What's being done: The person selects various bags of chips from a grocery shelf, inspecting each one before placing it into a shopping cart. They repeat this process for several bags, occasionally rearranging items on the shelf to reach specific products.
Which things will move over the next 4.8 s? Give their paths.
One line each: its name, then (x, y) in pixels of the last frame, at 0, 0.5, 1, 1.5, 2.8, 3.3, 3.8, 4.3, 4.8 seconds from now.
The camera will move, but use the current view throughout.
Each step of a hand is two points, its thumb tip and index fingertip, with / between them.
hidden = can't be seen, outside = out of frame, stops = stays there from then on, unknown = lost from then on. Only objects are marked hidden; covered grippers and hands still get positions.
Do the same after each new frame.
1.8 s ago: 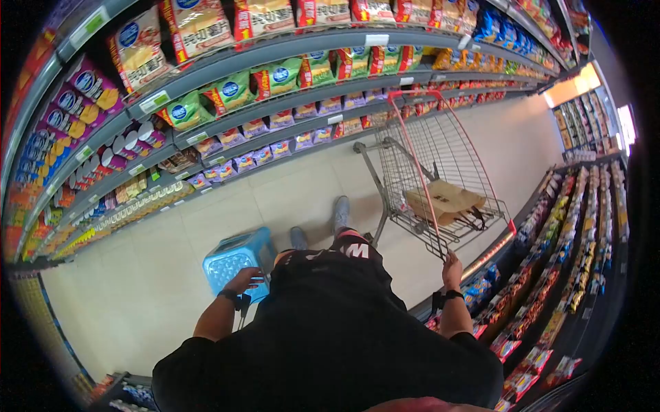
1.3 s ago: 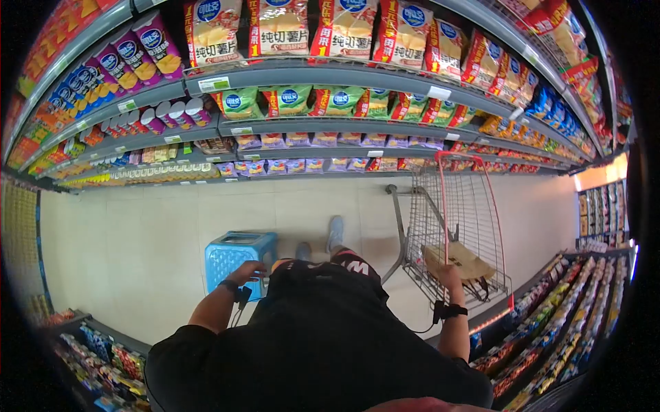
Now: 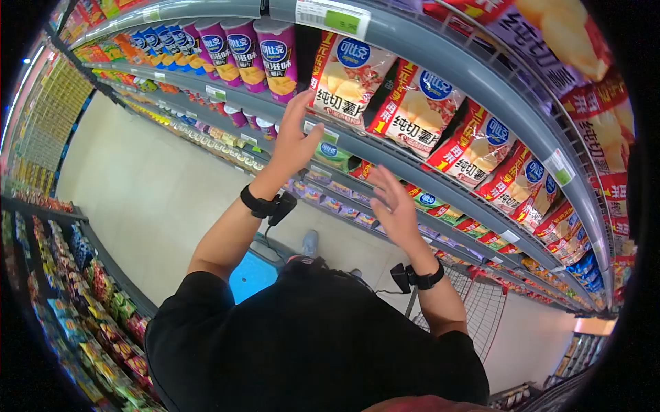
red and white chip bag: (349, 80) (350, 79) (358, 97) (338, 169) (444, 309) (451, 304) (455, 274) (447, 289) (445, 290)
left hand: (321, 126)/(316, 93) (326, 101)/(312, 67) (314, 124)/(298, 82) (324, 192)/(322, 159) (473, 323)/(475, 304) (470, 313)/(476, 294) (469, 320)/(476, 293) (476, 312)/(471, 302) (478, 308)/(473, 307)
right hand: (373, 202)/(381, 166) (344, 130)/(371, 95) (341, 141)/(367, 106) (352, 198)/(368, 163) (462, 341)/(466, 319) (467, 330)/(469, 317) (462, 344)/(479, 320) (476, 327)/(470, 313) (479, 324)/(470, 315)

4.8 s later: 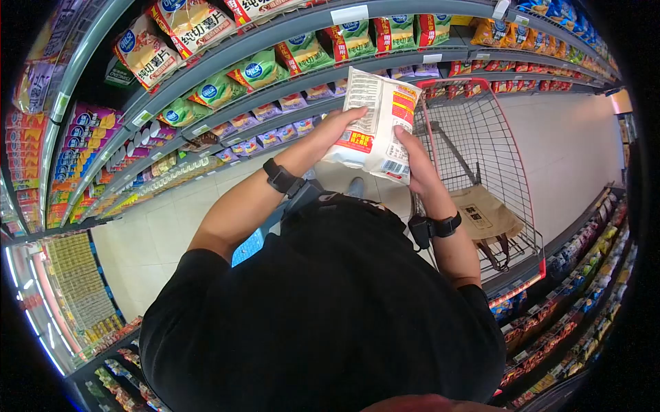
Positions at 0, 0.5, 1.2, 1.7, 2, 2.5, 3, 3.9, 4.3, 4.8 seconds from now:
red and white chip bag: (375, 126) (375, 124) (383, 109) (424, 147) (441, 129) (436, 117) stops
green chip bag: (180, 113) (180, 113) (180, 113) (180, 113) (180, 113) (180, 113) (180, 113) (173, 119) (172, 137) (190, 156)
left hand: (366, 109)/(375, 115) (367, 103)/(376, 110) (391, 108)/(383, 94) (422, 131)/(414, 121) (410, 126)/(410, 108) (303, 144)/(303, 138) (206, 147)/(205, 140) (154, 126)/(151, 120) (158, 157)/(152, 149) (169, 165)/(167, 152)
right hand: (397, 128)/(382, 126) (399, 122)/(383, 122) (413, 128)/(424, 106) (442, 154)/(438, 148) (445, 147)/(453, 144) (374, 140)/(377, 132) (242, 133)/(242, 121) (171, 125)/(175, 106) (173, 143)/(171, 124) (178, 162)/(181, 139)

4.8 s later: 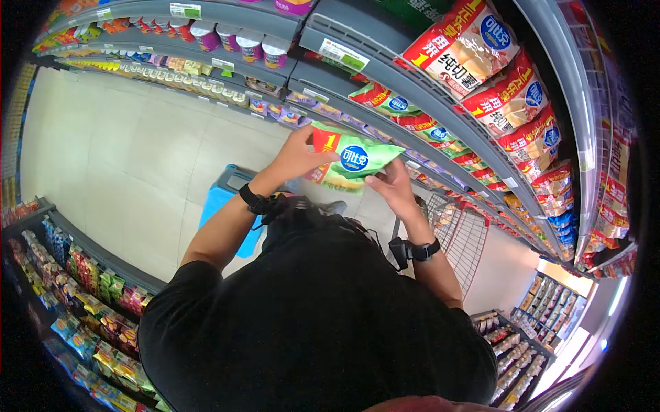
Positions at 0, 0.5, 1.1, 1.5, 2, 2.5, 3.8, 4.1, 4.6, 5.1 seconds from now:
green chip bag: (351, 160) (389, 185) (435, 249) (442, 245) (437, 229) (435, 227) (439, 230) stops
left hand: (336, 158)/(333, 130) (393, 191)/(386, 158) (441, 274)/(451, 254) (465, 276)/(467, 258) (471, 240)/(463, 242) (470, 229)/(464, 233) (458, 240)/(455, 233) (434, 194)/(429, 182) (388, 95)/(385, 79) (372, 97)/(371, 92)
right hand: (367, 177)/(378, 148) (409, 198)/(409, 183) (452, 270)/(455, 259) (462, 286)/(472, 275) (471, 258)/(461, 247) (468, 247)/(459, 237) (460, 236)/(468, 232) (456, 226)/(463, 217) (436, 219)/(438, 211) (424, 207)/(426, 197)

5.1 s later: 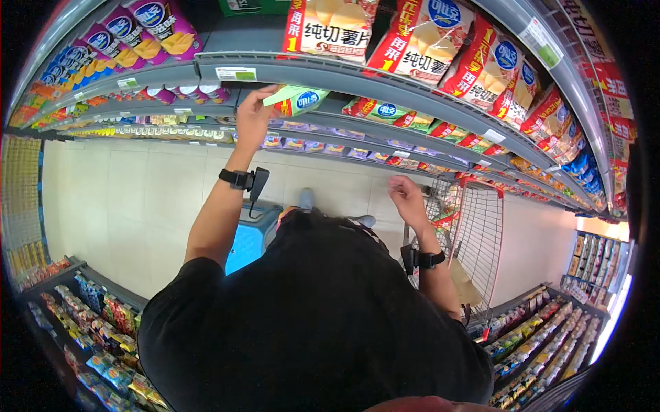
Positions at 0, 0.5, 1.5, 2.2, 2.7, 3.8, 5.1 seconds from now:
green chip bag: (297, 100) (355, 176) (464, 191) (479, 230) (474, 253) (456, 237) (456, 237)
red and white chip bag: (330, 28) (330, 28) (330, 28) (330, 28) (330, 28) (330, 28) (373, 144)
left hand: (276, 98)/(276, 94) (328, 130)/(328, 121) (485, 217)/(483, 188) (510, 233)/(503, 230) (488, 236)/(481, 229) (304, 38)/(286, 18) (345, 180)/(341, 116)
right hand: (392, 192)/(391, 181) (359, 188)/(365, 158) (486, 235)/(493, 214) (504, 248)/(495, 240) (483, 258)/(490, 259) (402, 186)/(400, 174) (367, 194)/(390, 124)

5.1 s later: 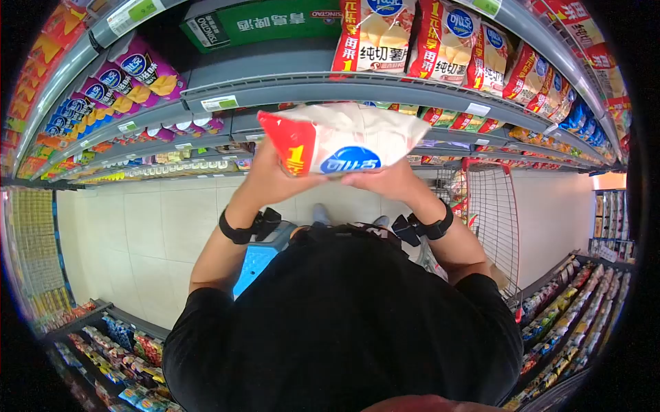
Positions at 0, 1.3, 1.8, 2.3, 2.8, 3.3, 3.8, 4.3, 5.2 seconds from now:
red and white chip bag: (343, 139) (480, 181) (495, 200) (497, 209) (485, 232) (476, 246) (482, 243) (478, 243) (472, 245)
left hand: (321, 176)/(305, 119) (483, 191)/(474, 170) (499, 188)/(493, 185) (495, 195)/(485, 189) (586, 262)/(591, 234) (586, 290)/(608, 256) (590, 283)/(606, 264) (580, 293)/(605, 259) (349, 113)/(339, 97)
right hand: (339, 184)/(348, 115) (497, 202)/(502, 182) (507, 205)/(495, 195) (503, 214)/(495, 207) (487, 240)/(490, 238) (473, 244)/(474, 243) (473, 241)/(475, 241) (473, 233)/(476, 231) (452, 191)/(452, 185)

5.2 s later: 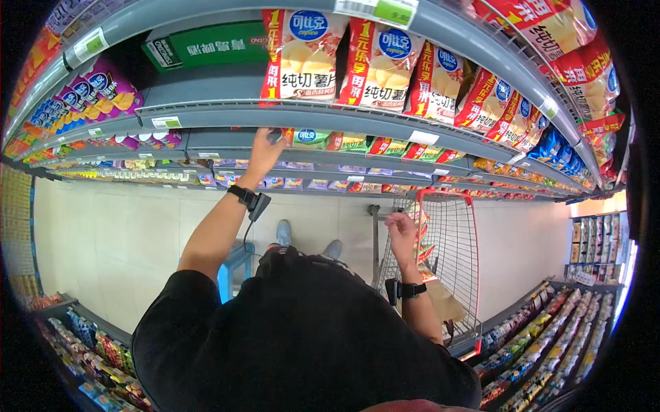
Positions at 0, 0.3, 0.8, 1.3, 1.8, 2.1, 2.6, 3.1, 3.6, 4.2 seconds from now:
green chip bag: (307, 137) (308, 139) (305, 182) (337, 195) (384, 201) (399, 187) (427, 218) (432, 225) (438, 255) (411, 270)
left hand: (284, 138)/(276, 123) (280, 130)/(280, 122) (270, 161)/(271, 158) (322, 191)/(318, 164) (370, 201)/(366, 172) (417, 225)/(413, 188) (449, 231)/(439, 210) (460, 237)/(449, 218) (428, 238)/(425, 226) (384, 219)/(384, 207)
right hand: (391, 223)/(391, 216) (366, 223)/(365, 218) (313, 214)/(335, 180) (345, 194)/(348, 183) (395, 209)/(397, 199) (421, 231)/(426, 209) (459, 239)/(450, 227) (465, 243)/(456, 233) (450, 260)/(457, 260) (431, 238)/(445, 235)

